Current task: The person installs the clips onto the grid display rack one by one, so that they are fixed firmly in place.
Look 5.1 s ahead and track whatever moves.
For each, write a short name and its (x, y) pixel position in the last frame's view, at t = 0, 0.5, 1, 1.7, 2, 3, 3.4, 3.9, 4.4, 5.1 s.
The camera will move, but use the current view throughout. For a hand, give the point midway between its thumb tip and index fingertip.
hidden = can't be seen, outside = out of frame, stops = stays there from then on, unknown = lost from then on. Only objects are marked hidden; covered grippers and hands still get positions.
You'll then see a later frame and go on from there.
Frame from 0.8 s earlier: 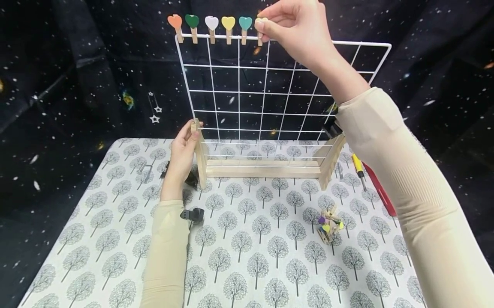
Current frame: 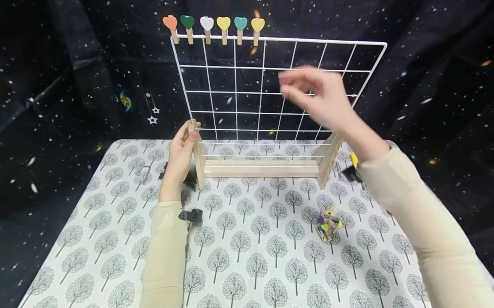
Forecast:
purple heart clip: (321, 219) (321, 219) (321, 219) (314, 202) (311, 194) (286, 19) (275, 27) (271, 31) stops
right hand: (277, 88) (307, 194) (316, 216) (313, 215) (303, 194) (283, 19) (271, 24) (268, 28) (300, 59) (324, 202)

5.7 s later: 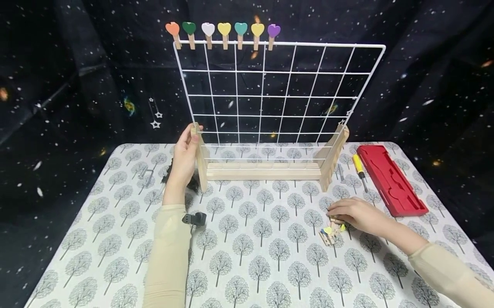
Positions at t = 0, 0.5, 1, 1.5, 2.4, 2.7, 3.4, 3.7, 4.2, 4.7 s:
golden yellow heart clip: hidden (332, 214) (333, 210) (318, 147) (296, 23) (297, 25) (290, 36) stops
right hand: (327, 215) (329, 214) (328, 209) (312, 148) (292, 21) (290, 20) (285, 31) (287, 32) (304, 120) (324, 208)

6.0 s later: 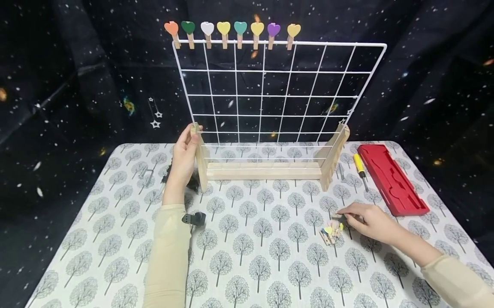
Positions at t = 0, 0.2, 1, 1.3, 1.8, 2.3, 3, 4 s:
dark green heart clip: (337, 216) (337, 208) (324, 87) (324, 45) (317, 34) (309, 31) (306, 34) (307, 38)
right hand: (337, 213) (335, 205) (324, 87) (328, 43) (316, 26) (306, 24) (301, 26) (304, 28)

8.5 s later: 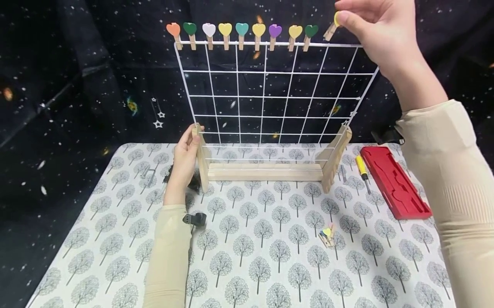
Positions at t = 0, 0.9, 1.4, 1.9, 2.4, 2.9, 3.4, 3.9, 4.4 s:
bright yellow heart clip: (333, 26) (325, 37) stops
pink heart clip: (332, 228) (332, 228) (332, 228) (332, 228) (332, 228) (337, 229) (338, 213) (341, 149) (360, 48)
right hand: (333, 14) (323, 25) (338, 96) (340, 195) (330, 228) (330, 229) (331, 210) (340, 148) (360, 39)

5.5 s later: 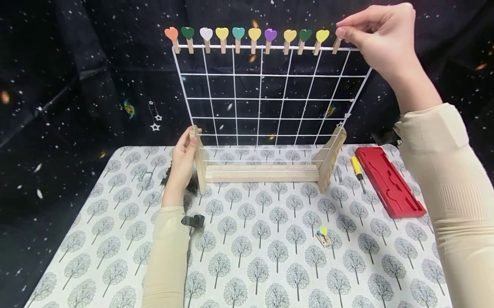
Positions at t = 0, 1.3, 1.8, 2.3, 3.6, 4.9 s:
bright yellow heart clip: (325, 234) (325, 234) (325, 234) (326, 237) (339, 183) (361, 41)
right hand: (334, 31) (336, 140) (319, 227) (321, 237) (332, 182) (361, 32)

